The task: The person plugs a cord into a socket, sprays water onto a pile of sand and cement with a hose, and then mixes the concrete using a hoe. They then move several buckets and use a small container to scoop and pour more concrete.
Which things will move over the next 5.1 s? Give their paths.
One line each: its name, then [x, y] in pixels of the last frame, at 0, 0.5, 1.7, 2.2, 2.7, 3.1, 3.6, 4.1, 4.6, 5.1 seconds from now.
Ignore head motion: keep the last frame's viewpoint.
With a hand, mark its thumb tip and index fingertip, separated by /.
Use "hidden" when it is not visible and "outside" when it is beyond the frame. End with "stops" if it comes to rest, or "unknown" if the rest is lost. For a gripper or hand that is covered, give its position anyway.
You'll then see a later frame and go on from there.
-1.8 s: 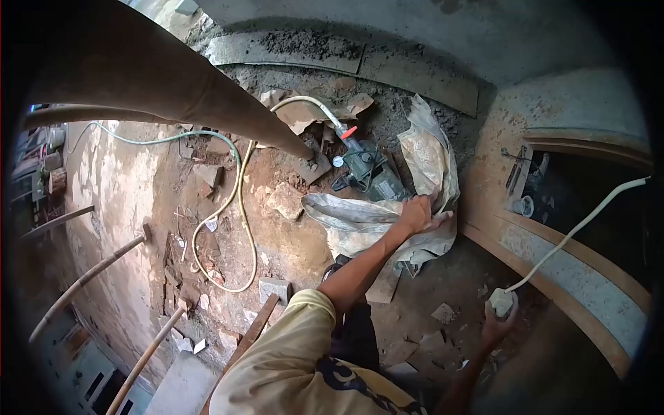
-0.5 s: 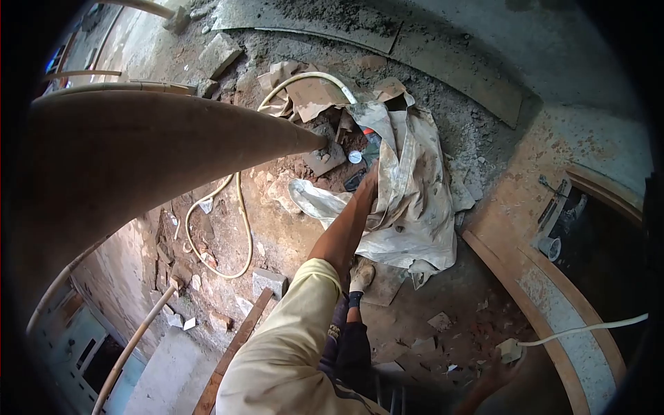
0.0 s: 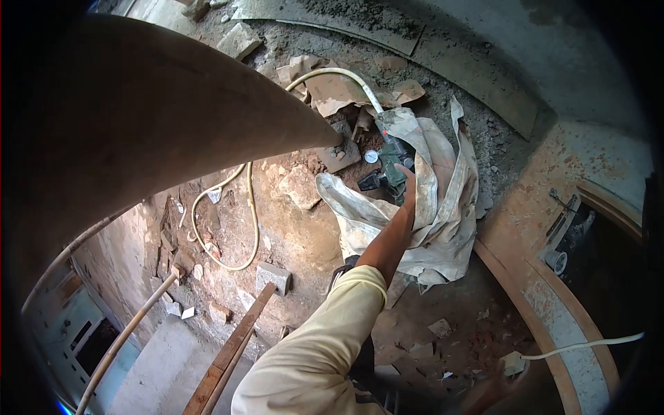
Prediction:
white extension socket with cord: [513, 363] [512, 369] [507, 379] [511, 384] [509, 389] [521, 385] [522, 402] [522, 391] [522, 378] [527, 372]
black plug with cord: hidden hidden hidden hidden [334, 231] [417, 404] outside [512, 412] [515, 385] [520, 388]
right hand: [505, 361]/[526, 358] [504, 368]/[526, 364] [499, 377]/[520, 375] [499, 382]/[523, 378] [499, 388]/[522, 380] [509, 390]/[534, 376] [508, 404]/[540, 398] [503, 391]/[541, 389] [507, 376]/[541, 377] [513, 369]/[546, 369]

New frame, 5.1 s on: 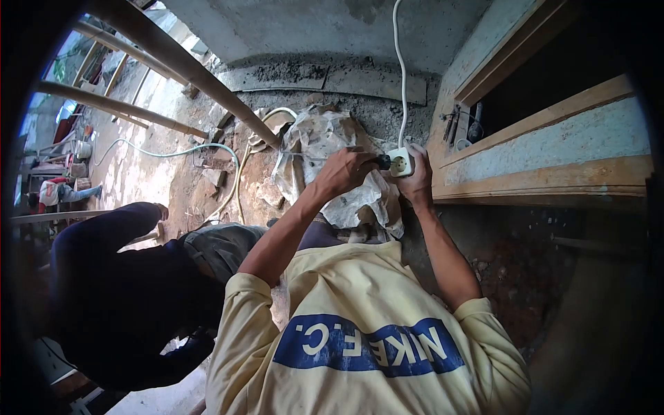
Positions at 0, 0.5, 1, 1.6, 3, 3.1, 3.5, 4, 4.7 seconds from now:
white extension socket with cord: [398, 163] [392, 158] [389, 154] [393, 161] [395, 155] [400, 153] [398, 145] [388, 159] [443, 152]
black plug with cord: [383, 162] [386, 159] [383, 155] [386, 163] [388, 159] [393, 156] [386, 148] [375, 160] [433, 153]
left hand: [374, 166]/[375, 160] [375, 162]/[373, 157] [371, 159]/[367, 157] [370, 165]/[365, 166] [373, 168]/[373, 166] [378, 173]/[377, 164] [372, 156]/[372, 149] [365, 167]/[367, 161] [302, 179]/[295, 171]
right hand: [388, 171]/[408, 146] [381, 167]/[397, 140] [379, 164]/[392, 135] [376, 173]/[390, 146] [375, 167]/[385, 145] [376, 167]/[389, 147] [381, 164]/[395, 130] [408, 124]/[380, 124] [421, 140]/[425, 139]

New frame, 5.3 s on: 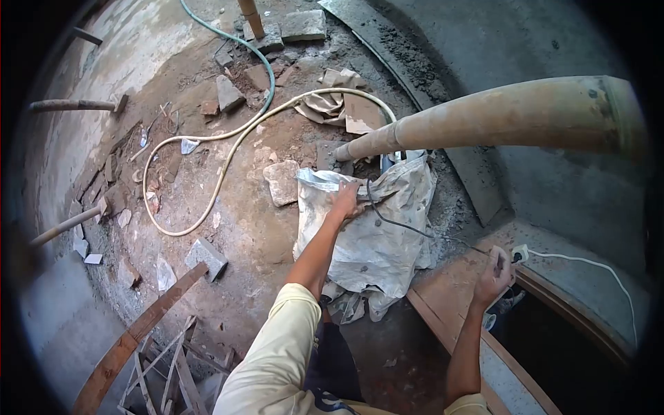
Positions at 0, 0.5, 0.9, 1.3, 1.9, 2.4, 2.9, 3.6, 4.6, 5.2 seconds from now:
white woven sack: [368, 233] [366, 248] [361, 242] [364, 245] [364, 237] [372, 208] [372, 208] [372, 208] hidden hidden
left hand: [362, 206]/[357, 182] [375, 243]/[381, 226] [370, 235]/[376, 219] [369, 229]/[375, 214] [361, 229]/[357, 202] [251, 343]/[247, 338] [169, 248]/[185, 246] [79, 177]/[89, 171] [75, 80]/[77, 84] [99, 21]/[101, 25]
right hand: [494, 252]/[492, 248] [418, 177]/[418, 175] [402, 164]/[405, 155] [403, 173]/[404, 163] [405, 187]/[404, 176] [394, 338]/[399, 329] [343, 299]/[350, 291] [351, 231]/[364, 232] outside outside

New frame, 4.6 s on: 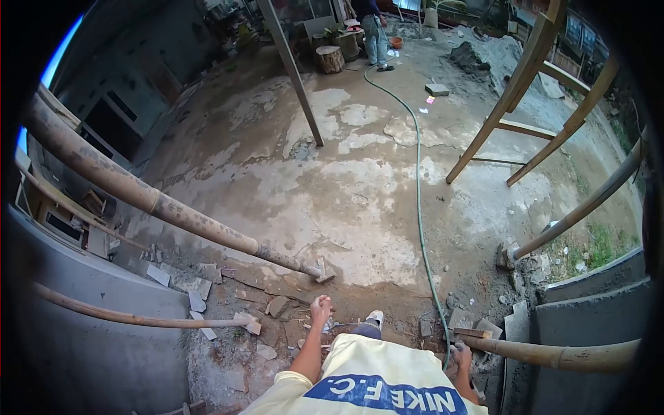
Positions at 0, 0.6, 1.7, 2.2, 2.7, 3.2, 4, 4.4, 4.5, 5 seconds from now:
left hand: [330, 299]/[327, 297] [363, 199]/[360, 201] [390, 74]/[387, 76] [399, 84]/[395, 90] [411, 49]/[408, 54] [415, 35]/[413, 37] [407, 36]/[407, 40] [405, 34]/[405, 37] [407, 34]/[408, 37] [416, 30]/[417, 35]
right hand: [453, 347]/[457, 345] [469, 255]/[467, 259] [463, 135]/[462, 136] [470, 81]/[470, 85] [475, 81]/[475, 84] [471, 74]/[471, 77] [441, 39]/[442, 41] [451, 45]/[450, 46] [453, 52]/[453, 53] [440, 22]/[441, 24]

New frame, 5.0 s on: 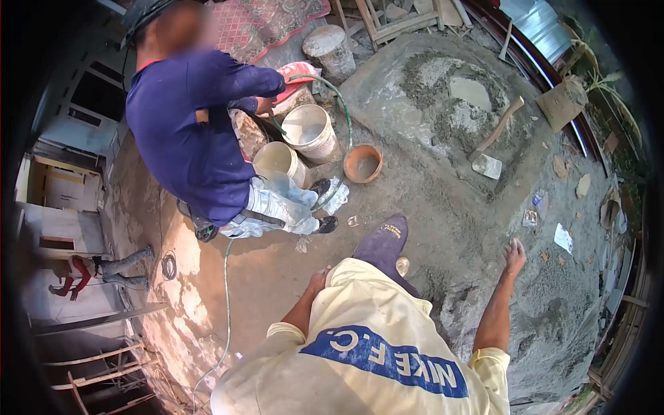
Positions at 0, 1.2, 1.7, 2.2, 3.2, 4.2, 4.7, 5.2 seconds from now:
green water hose: [342, 104] [342, 104] [342, 104] [342, 104] [342, 104] [342, 104] [342, 104] [325, 48]
left hand: [330, 266]/[330, 273] [325, 155]/[315, 181] [338, 158]/[329, 180] [336, 156]/[333, 169] [381, 185]/[377, 194] [385, 187]/[380, 195] [360, 155]/[345, 166] [319, 90]/[303, 93]
right hand: [512, 242]/[512, 241] [494, 145]/[493, 147] [500, 145]/[499, 147] [500, 152]/[499, 154] [496, 150]/[495, 153] [499, 156]/[498, 159] [500, 152]/[498, 154] [519, 178]/[518, 181]

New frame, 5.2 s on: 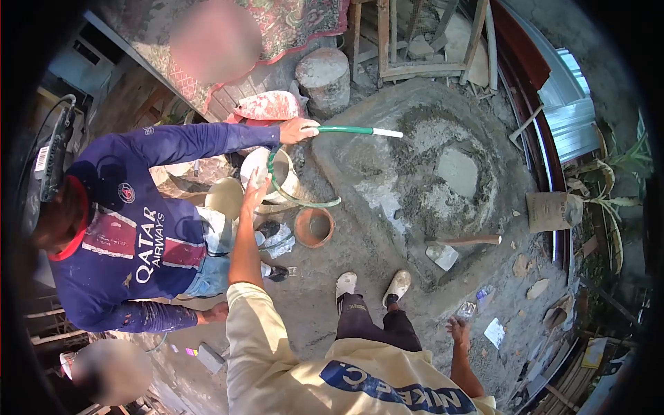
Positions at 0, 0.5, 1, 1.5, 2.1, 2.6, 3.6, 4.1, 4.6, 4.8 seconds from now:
green water hose: [273, 161] [420, 124] [476, 201] [529, 238] [560, 231] [564, 218] [561, 214] [568, 191] [560, 190] [559, 188]
left hand: [271, 176]/[256, 167] [324, 158]/[322, 154] [366, 221]/[363, 216] [425, 248]/[422, 239] [464, 235]/[461, 227] [479, 224]/[474, 217] [449, 228]/[443, 220] [461, 212]/[453, 205] [471, 210]/[460, 200] [473, 210]/[462, 200]
right hand: [451, 316]/[451, 315] [423, 171]/[409, 177] [446, 174]/[439, 175] [477, 224]/[472, 223] [520, 217]/[516, 215] [528, 200]/[524, 199] [529, 196]/[525, 196] [533, 163]/[530, 164] [537, 178]/[534, 175] [535, 170]/[533, 168]

